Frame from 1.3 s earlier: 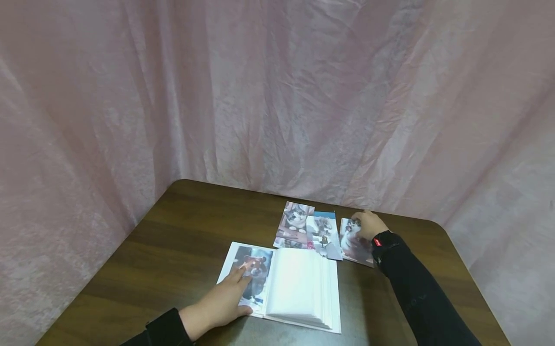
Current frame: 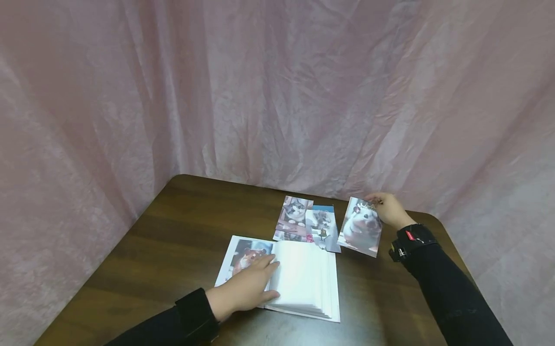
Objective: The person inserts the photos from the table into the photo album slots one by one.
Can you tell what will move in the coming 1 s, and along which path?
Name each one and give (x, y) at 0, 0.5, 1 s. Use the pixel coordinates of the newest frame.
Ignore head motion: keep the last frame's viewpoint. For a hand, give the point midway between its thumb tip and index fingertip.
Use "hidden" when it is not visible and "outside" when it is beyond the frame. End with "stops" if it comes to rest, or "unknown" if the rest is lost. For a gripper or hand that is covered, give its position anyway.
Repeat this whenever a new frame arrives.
white hamster photo: (362, 227) (334, 222) hidden
left hand: (276, 276) (293, 281) unknown
right hand: (368, 202) (345, 199) unknown

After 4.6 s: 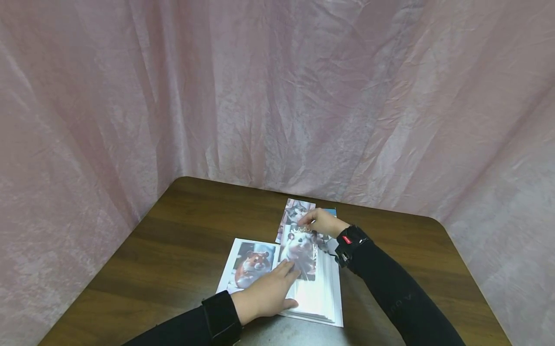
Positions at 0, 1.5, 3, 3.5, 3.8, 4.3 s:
white hamster photo: (299, 253) (300, 264) (299, 274) (299, 275) (300, 278) hidden
right hand: (299, 227) (294, 235) (292, 245) stops

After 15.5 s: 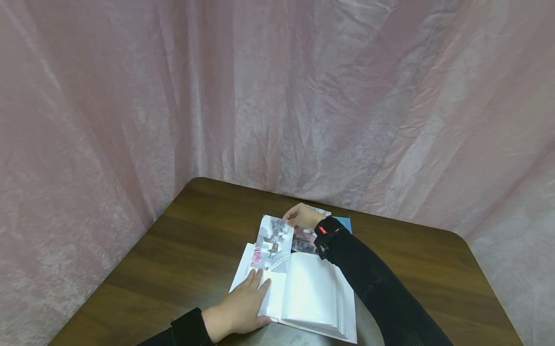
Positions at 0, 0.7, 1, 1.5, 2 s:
gray kitten photo: (272, 244) (271, 254) (270, 258) (269, 261) (268, 263)
right hand: (283, 221) (283, 235) (282, 239) (281, 242) (277, 238)

